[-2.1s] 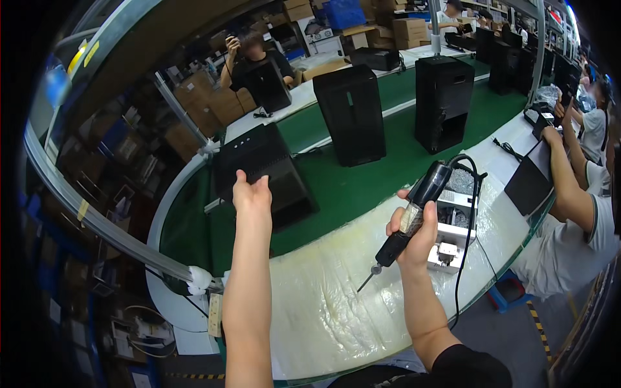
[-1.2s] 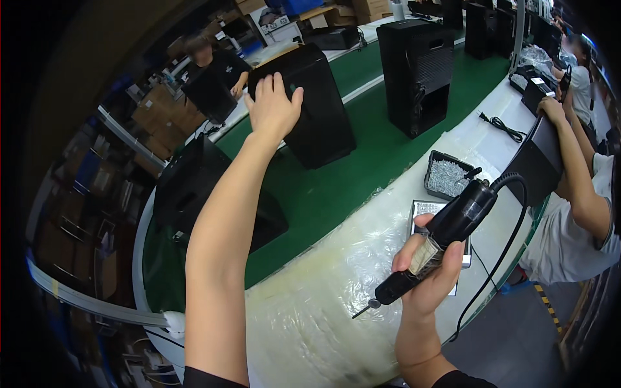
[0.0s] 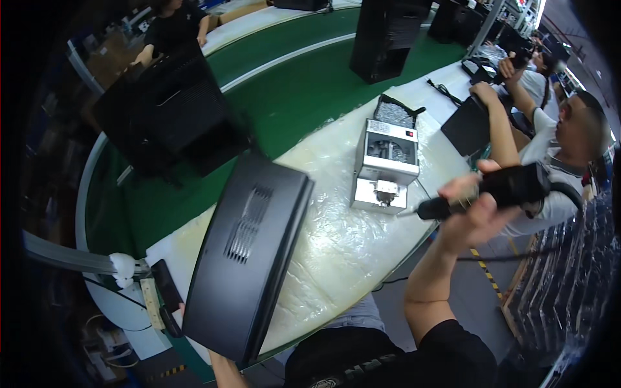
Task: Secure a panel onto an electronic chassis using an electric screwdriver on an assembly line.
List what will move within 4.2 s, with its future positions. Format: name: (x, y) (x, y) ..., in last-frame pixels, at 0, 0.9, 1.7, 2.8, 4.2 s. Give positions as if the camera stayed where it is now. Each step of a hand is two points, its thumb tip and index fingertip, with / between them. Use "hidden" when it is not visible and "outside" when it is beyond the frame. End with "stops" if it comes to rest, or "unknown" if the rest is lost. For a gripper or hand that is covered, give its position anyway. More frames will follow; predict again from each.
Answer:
black electric screwdriver: (482, 194) (474, 228) (258, 159) (436, 161) (134, 289)
black electronic chassis: (247, 254) (245, 280) (252, 306) (277, 291) (233, 327)
left hand: (177, 286)/(202, 281) (285, 213)/(255, 188) (297, 263)/(266, 228) (235, 289)/(219, 277) (258, 281)/(234, 281)
right hand: (487, 194)/(504, 168) (494, 252)/(509, 178) (230, 210)/(284, 93) (421, 164)/(453, 144) (163, 357)/(136, 240)

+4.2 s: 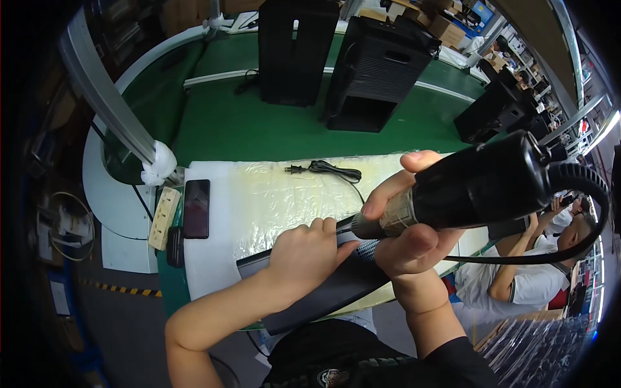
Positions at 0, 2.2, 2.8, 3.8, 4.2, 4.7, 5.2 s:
black electric screwdriver: (451, 192) (592, 110) (559, 65) (487, 207) (522, 234) (505, 155) (458, 129)
black electronic chassis: (325, 281) (429, 231) (426, 234) (396, 204) (355, 217) (366, 236) (363, 243)
left hand: (355, 247)/(324, 237) (457, 182)/(427, 142) (457, 185)/(422, 146) (296, 150)/(318, 168) (365, 152)/(348, 151) (357, 234)/(332, 208) (359, 236)/(335, 214)

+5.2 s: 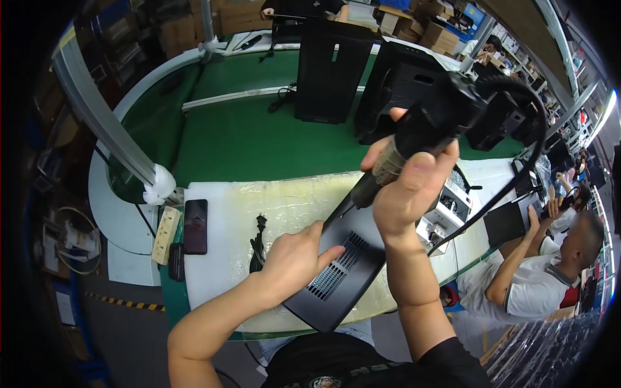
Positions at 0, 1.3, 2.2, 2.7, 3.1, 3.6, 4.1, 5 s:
black electric screwdriver: (412, 141) (485, 217) (498, 244) (478, 223) (483, 253) (348, 236) (333, 237) (482, 227)
black electronic chassis: (344, 257) (351, 243) (358, 242) (358, 239) (351, 247) (345, 262) (340, 269) (364, 239)
left hand: (341, 250)/(318, 230) (363, 220)/(347, 183) (251, 235)/(254, 220) (278, 281)/(271, 258) (294, 276)/(287, 256) (300, 275)/(290, 255) (302, 275)/(292, 255) (285, 272)/(283, 251)
right hand: (430, 163)/(428, 114) (513, 218)/(484, 177) (512, 245)/(506, 227) (472, 223)/(490, 213) (521, 283)/(511, 196) (321, 282)/(336, 174) (313, 296)/(306, 199) (477, 224)/(498, 218)

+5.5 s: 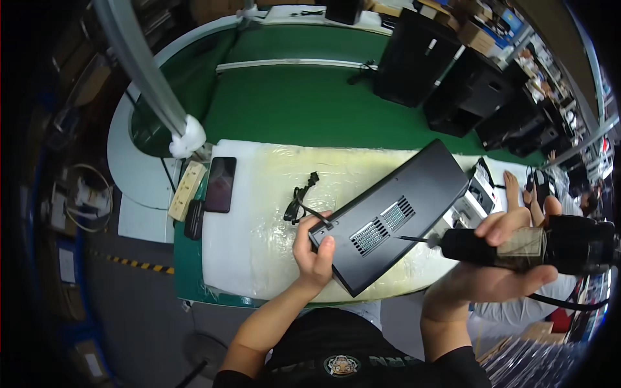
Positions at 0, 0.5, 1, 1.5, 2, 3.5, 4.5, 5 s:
black electric screwdriver: (524, 246) (413, 200) (393, 204) (414, 183) (500, 214) (390, 225) (390, 227) (390, 231)
black electronic chassis: (390, 217) (372, 243) (373, 246) (372, 243) (360, 174) (391, 79) stops
black electronic chassis: (344, 11) (344, 11) (344, 11) (344, 11) (344, 11) (344, 11) (344, 11) (322, 46)
left hand: (329, 239)/(323, 216) (337, 238)/(328, 217) (338, 235)/(328, 217) (319, 237)/(323, 219) (277, 188)/(295, 183) (355, 183)/(356, 166) (341, 74)/(346, 66) outside
right hand: (559, 274)/(547, 189) (394, 252)/(383, 140) (358, 272)/(366, 151) (431, 233)/(391, 134) (525, 219)/(518, 183) (396, 214)/(379, 218) (400, 217)/(376, 222) (401, 223)/(374, 230)

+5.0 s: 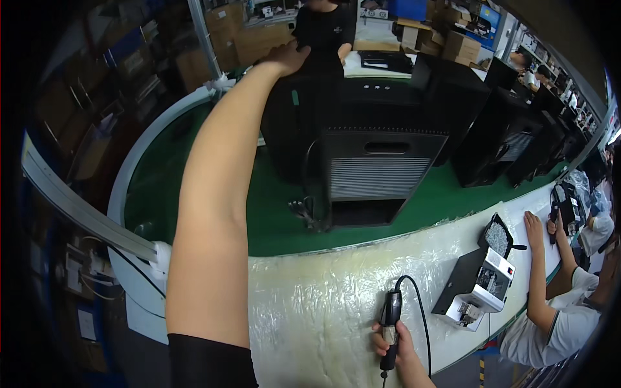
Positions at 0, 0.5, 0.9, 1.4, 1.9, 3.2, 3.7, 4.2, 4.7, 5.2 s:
black electric screwdriver: (390, 330) (386, 322) (387, 322) (526, 340) (518, 347) (538, 334) (514, 319) outside outside outside
black electronic chassis: (296, 116) (259, 134) (231, 238) (281, 341) (333, 368) (331, 369) (336, 366) (321, 380) outside outside
left hand: (307, 48)/(295, 40) (204, 94)/(202, 121) (168, 266)/(187, 268) (225, 356)/(240, 351) (249, 336)/(255, 334) (370, 355)/(362, 312) (300, 382)/(285, 354) (312, 384)/(292, 355) stops
right hand: (402, 320)/(373, 329) (396, 310)/(369, 319) (395, 314)/(381, 307) (526, 343)/(541, 326) (514, 353)/(542, 328) (513, 372)/(555, 302) (511, 322)/(533, 304) unknown

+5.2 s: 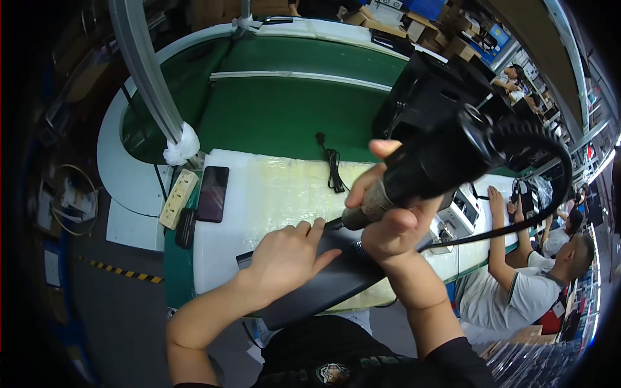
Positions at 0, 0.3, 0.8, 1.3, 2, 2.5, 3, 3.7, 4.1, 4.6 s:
black electric screwdriver: (417, 173) (533, 225) (488, 226) (588, 181) (552, 90) (577, 154) (503, 232) (524, 201) (465, 131) (443, 128)
black electronic chassis: (325, 279) (337, 257) (308, 238) (426, 205) (427, 206) (423, 198) (432, 194) (363, 229) (341, 245) (341, 254)
left hand: (334, 255)/(318, 222) (244, 232)/(255, 236) (200, 149)/(217, 162) (469, 174)/(441, 147) (469, 176)/(441, 147) (432, 105)/(409, 128) (365, 138)/(367, 165) (358, 219)/(335, 196) (360, 224)/(337, 198) (364, 223)/(338, 198)
right hand: (418, 229)/(400, 138) (549, 244)/(538, 192) (484, 225)/(498, 221) (602, 194)/(594, 159) (570, 91)/(560, 63) (598, 176)/(583, 129) (506, 235)/(517, 227) (543, 217)/(542, 182) (485, 157)/(472, 111) (454, 156)/(439, 110)

